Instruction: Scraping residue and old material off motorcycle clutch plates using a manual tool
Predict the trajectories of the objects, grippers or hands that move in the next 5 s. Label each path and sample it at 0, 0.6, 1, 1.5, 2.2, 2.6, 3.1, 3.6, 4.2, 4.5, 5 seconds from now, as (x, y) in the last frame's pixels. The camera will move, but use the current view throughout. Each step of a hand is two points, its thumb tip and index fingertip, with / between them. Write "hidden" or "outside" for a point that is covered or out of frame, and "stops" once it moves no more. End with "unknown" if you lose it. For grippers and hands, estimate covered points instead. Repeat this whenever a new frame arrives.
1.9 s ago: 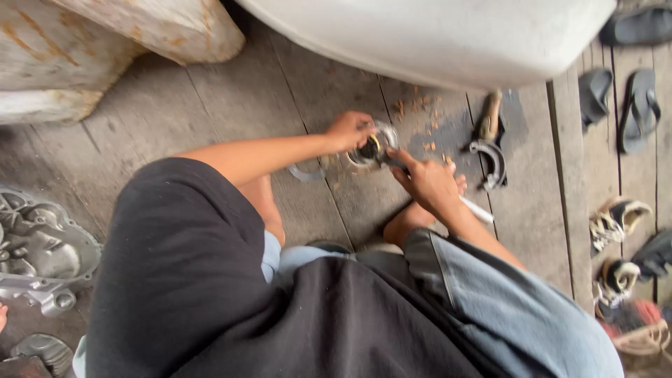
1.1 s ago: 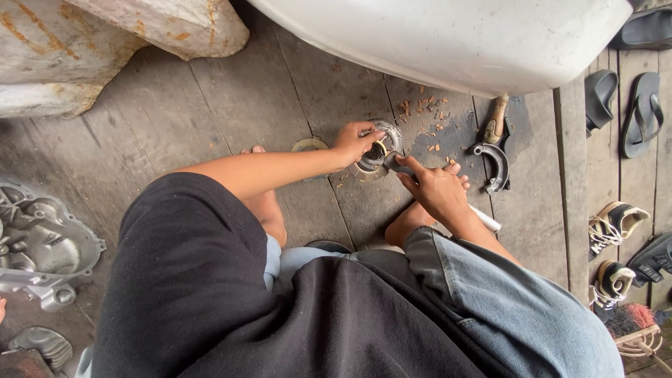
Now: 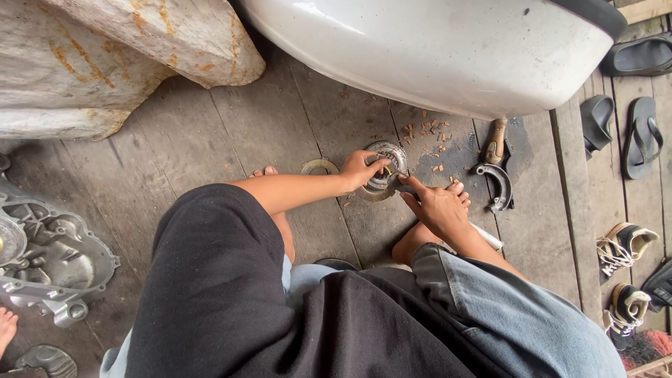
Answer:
left hand: (388, 161)/(381, 173) (387, 161)/(378, 168) (387, 164)/(376, 179) (387, 158)/(375, 176) (390, 157)/(377, 171) (390, 158)/(378, 148) (386, 157)/(381, 163) (387, 156)/(381, 156) (390, 156)/(380, 171) (388, 155)/(378, 150) (387, 154)/(379, 153)
right hand: (410, 196)/(406, 185) (405, 193)/(402, 183) (405, 199)/(402, 188) (409, 195)/(408, 185) (403, 195)/(405, 187) (401, 194)/(404, 186) (404, 192)/(406, 184) (404, 194)/(406, 187) (403, 192)/(404, 183) (401, 189)/(403, 181) (397, 186)/(400, 180)

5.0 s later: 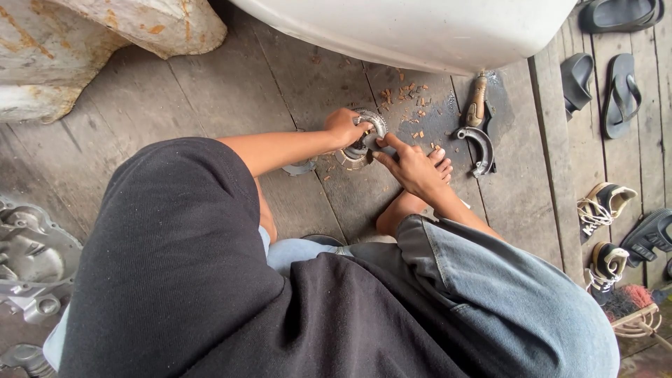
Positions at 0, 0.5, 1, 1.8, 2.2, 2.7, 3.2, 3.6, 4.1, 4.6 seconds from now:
left hand: (369, 126)/(361, 125) (369, 127)/(358, 127) (373, 126)/(363, 143) stops
right hand: (379, 156)/(382, 149) (379, 153)/(383, 143) (385, 161)/(387, 152) (391, 164)/(391, 155) (387, 162)/(388, 153) (386, 162)/(387, 153) (390, 165)/(390, 155) (387, 161)/(388, 153) stops

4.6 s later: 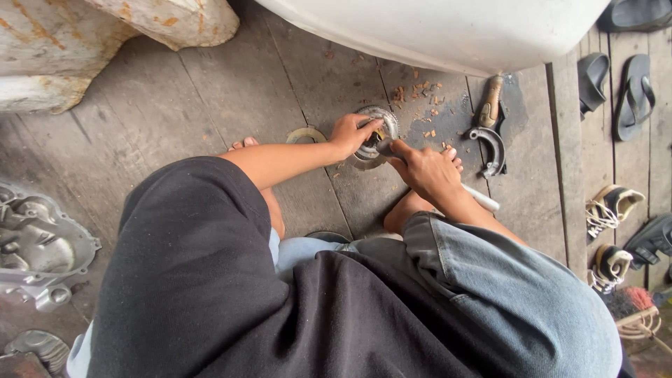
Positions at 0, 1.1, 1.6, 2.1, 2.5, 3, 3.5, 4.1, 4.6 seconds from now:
left hand: (383, 122)/(367, 141) (387, 120)/(375, 134) (388, 121)/(379, 128) (388, 123)/(379, 122) (390, 122)/(379, 119) (390, 120)/(378, 118) (391, 125)/(380, 125) (390, 123)/(377, 120) (388, 123)/(380, 125)

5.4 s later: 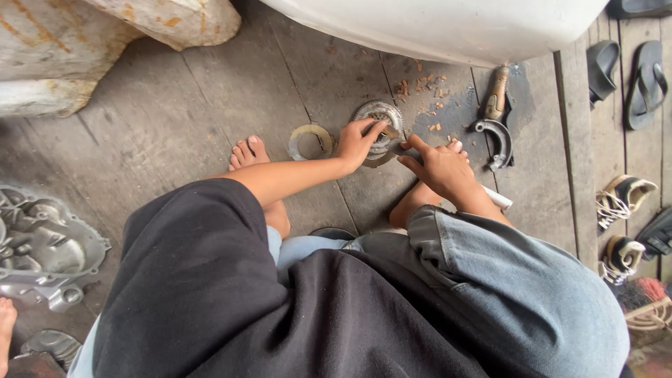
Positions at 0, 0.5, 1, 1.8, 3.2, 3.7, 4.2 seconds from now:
left hand: (387, 120)/(376, 141) (373, 120)/(367, 144) (374, 120)/(367, 143) (378, 119)/(366, 139) (384, 119)/(372, 121) stops

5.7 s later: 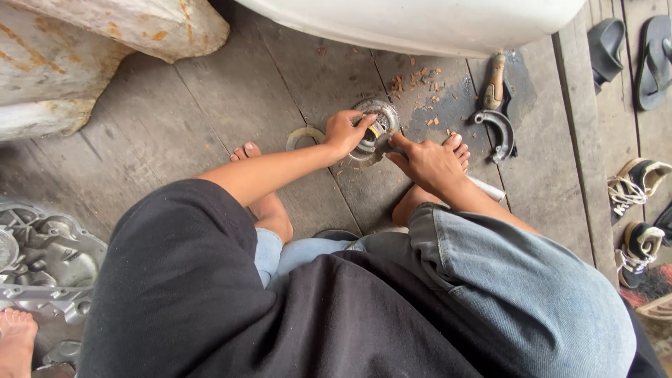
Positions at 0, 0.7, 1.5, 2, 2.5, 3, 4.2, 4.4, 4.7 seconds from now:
left hand: (375, 117)/(364, 120) (378, 118)/(367, 119) (379, 116)/(369, 118) (374, 116)/(367, 124) (377, 116)/(367, 119) (378, 121)/(370, 124) (374, 116)/(367, 142) stops

